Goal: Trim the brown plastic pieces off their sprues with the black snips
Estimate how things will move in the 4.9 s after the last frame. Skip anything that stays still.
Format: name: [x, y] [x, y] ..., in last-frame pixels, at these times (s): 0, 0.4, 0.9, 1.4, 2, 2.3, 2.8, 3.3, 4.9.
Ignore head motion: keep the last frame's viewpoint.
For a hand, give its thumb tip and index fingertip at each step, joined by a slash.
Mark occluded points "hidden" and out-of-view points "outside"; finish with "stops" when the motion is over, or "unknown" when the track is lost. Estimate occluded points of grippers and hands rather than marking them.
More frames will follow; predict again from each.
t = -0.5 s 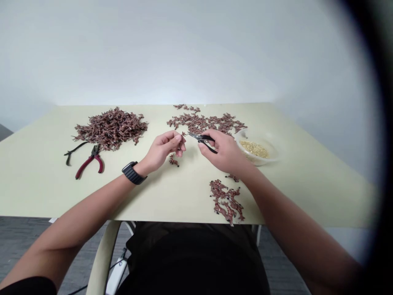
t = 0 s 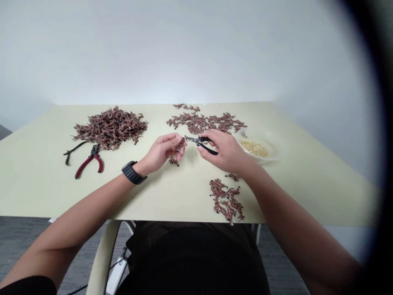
brown plastic piece: [181, 144] [181, 144] [180, 136] [176, 135] [180, 137] stops
left hand: [182, 137]/[184, 147] [182, 137]/[183, 147] [188, 145]/[182, 143] [182, 136]/[183, 138] [185, 142]/[185, 138] [181, 143]/[187, 132] [187, 141]/[187, 137] stops
right hand: [200, 149]/[199, 141] [200, 149]/[199, 142] [197, 144]/[199, 152] [197, 148]/[198, 141] [195, 148]/[200, 150] [196, 144]/[200, 154] [197, 145]/[200, 147] [197, 145]/[203, 151] [193, 144]/[194, 149]

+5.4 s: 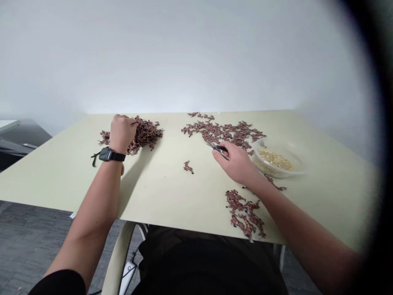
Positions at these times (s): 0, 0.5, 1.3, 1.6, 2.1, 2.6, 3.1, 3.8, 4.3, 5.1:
black-handled snips: [218, 149] [218, 159] [222, 159] stops
brown plastic piece: [166, 134] [141, 124] hidden hidden hidden hidden hidden hidden hidden hidden
brown plastic piece: [188, 167] [188, 167] hidden hidden hidden hidden [210, 167] [212, 166] [197, 154] [200, 151]
right hand: [214, 151]/[218, 151] [212, 161]/[219, 154] [197, 161]/[195, 162] [141, 182]/[139, 184] [137, 180]/[131, 184] [185, 153]/[185, 156] [199, 159]/[203, 163] [201, 159]/[203, 162] [200, 152]/[196, 152] [208, 146]/[209, 149]

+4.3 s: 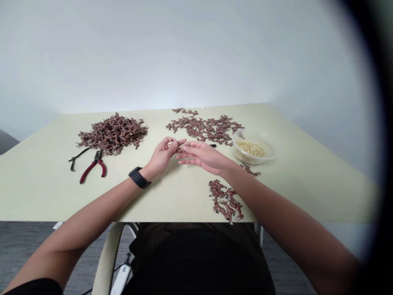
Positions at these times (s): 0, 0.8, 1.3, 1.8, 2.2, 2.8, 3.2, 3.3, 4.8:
brown plastic piece: [180, 149] [183, 146] [186, 146] [186, 147] [186, 146] [185, 149] [184, 150] [184, 150] [161, 134]
left hand: [180, 142]/[177, 145] [184, 148]/[183, 151] [187, 148]/[183, 152] [186, 152]/[183, 153] [185, 152]/[183, 153] [185, 149]/[183, 154] [184, 147]/[183, 157] [186, 148]/[183, 158] [163, 128]/[163, 139]
right hand: [183, 147]/[179, 148] [191, 141]/[192, 144] [189, 147]/[188, 149] [189, 148]/[189, 151] [187, 147]/[188, 150] [183, 148]/[186, 147] [183, 149]/[184, 148] [182, 149]/[184, 148] [170, 167]/[165, 167]

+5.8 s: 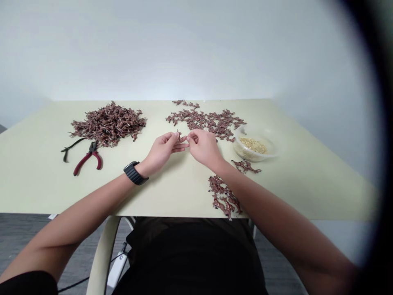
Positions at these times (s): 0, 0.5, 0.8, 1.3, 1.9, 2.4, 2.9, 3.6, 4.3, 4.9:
left hand: [181, 132]/[181, 140] [181, 132]/[180, 140] [182, 141]/[183, 145] [185, 138]/[186, 146] [185, 137]/[186, 142] [186, 140]/[187, 143] [182, 144]/[185, 135] [185, 145]/[186, 135] [187, 148]/[187, 134] [186, 144]/[190, 138]
right hand: [190, 138]/[188, 142] [190, 137]/[188, 140] [185, 136]/[183, 138] [187, 136]/[185, 140] [188, 136]/[187, 139] [188, 138]/[186, 141] [183, 138]/[183, 141] [184, 138]/[184, 142] [182, 138]/[185, 143] [187, 139]/[186, 141]

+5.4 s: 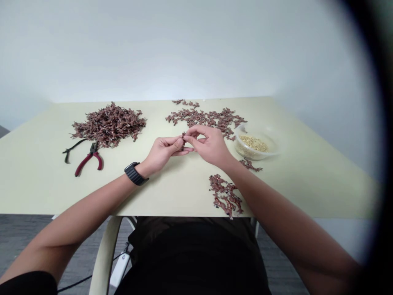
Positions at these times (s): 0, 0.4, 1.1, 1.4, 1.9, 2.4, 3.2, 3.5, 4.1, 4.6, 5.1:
left hand: [184, 141]/[189, 146] [187, 144]/[189, 137] [187, 143]/[191, 141] [187, 146]/[188, 134] [185, 142]/[191, 144] [187, 143]/[191, 140] [187, 143]/[191, 146] [186, 142]/[190, 145] [185, 143]/[190, 146] [186, 145]/[187, 134] [184, 140]/[190, 141]

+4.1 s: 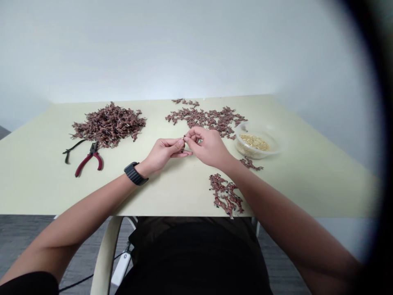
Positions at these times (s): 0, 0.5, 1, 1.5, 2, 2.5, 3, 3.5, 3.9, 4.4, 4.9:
black-handled snips: [203, 154] [203, 154] [203, 154] [203, 154] [208, 130] [188, 134] [185, 136] [192, 135] [190, 138] stops
brown plastic piece: [184, 143] [184, 136] [183, 139] [185, 138] [167, 132] [169, 138] [170, 139] [174, 137] [172, 133] stops
left hand: [185, 142]/[190, 146] [186, 145]/[186, 134] [184, 139]/[190, 140] [186, 145]/[187, 135] [173, 133]/[171, 138] [185, 143]/[170, 143] [187, 143]/[172, 144] [183, 136]/[178, 142] [180, 135]/[175, 136] stops
right hand: [188, 139]/[188, 142] [184, 137]/[190, 142] [188, 138]/[186, 140] [186, 135]/[189, 142] [212, 132]/[213, 135] [190, 139]/[194, 132] [184, 146]/[188, 138] [189, 135]/[195, 138] [187, 142]/[195, 144] stops

